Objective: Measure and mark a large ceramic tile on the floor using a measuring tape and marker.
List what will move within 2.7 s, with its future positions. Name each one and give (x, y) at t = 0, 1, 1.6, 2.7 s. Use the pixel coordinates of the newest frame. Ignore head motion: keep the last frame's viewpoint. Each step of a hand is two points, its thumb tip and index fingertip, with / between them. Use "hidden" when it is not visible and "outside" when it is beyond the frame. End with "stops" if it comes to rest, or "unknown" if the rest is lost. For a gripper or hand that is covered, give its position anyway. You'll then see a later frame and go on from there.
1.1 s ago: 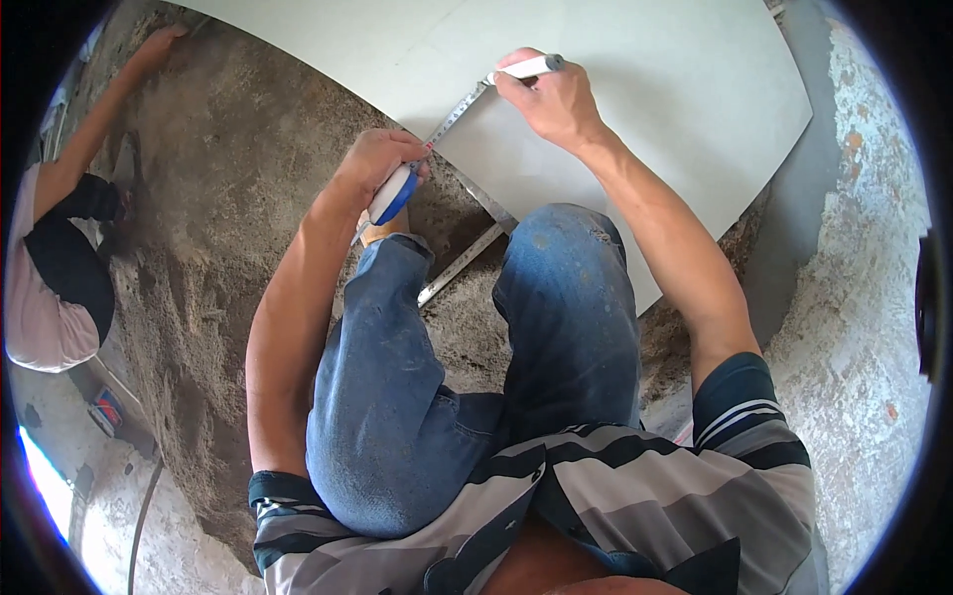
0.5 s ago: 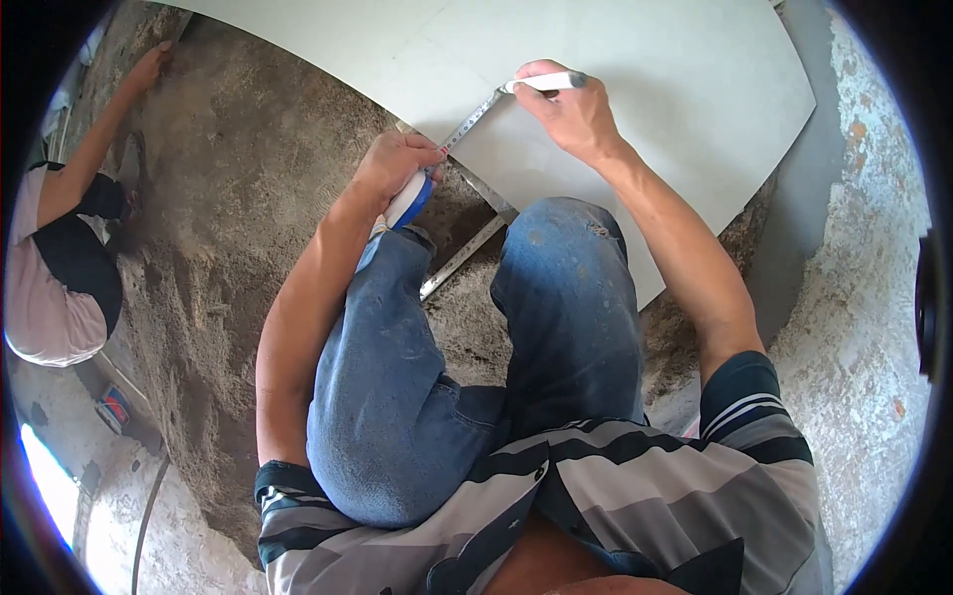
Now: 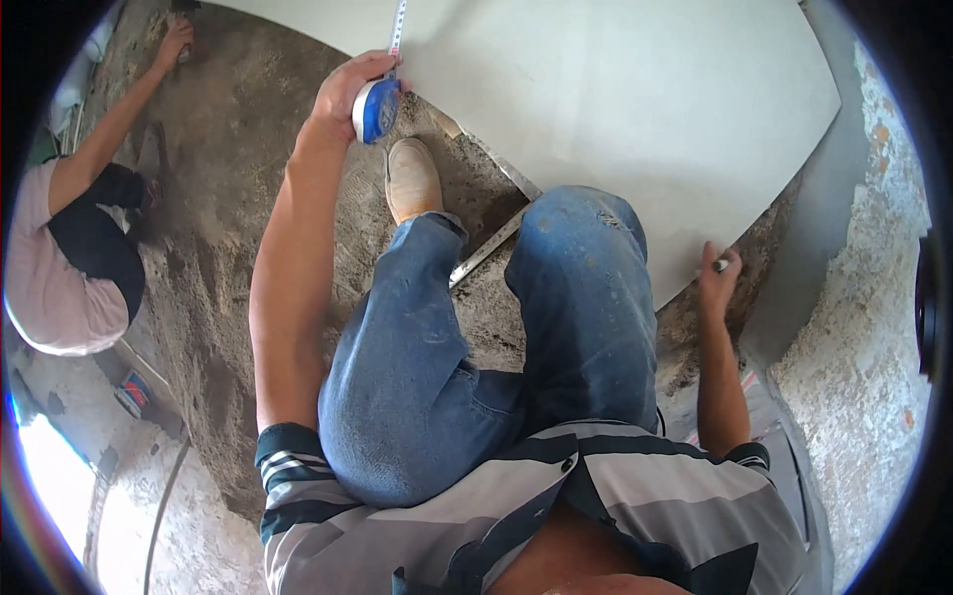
blue and white tape measure: (377, 110) (342, 157) (328, 142) (363, 171)
white marker pen: (721, 265) (712, 211) (471, 10) (500, 52)
left hand: (387, 59)/(396, 62) (374, 113)/(380, 118) (360, 97)/(364, 102) (397, 127)/(402, 132)
right hand: (709, 245)/(725, 249) (706, 196)/(697, 188) (451, 13)/(464, 14) (475, 60)/(481, 50)

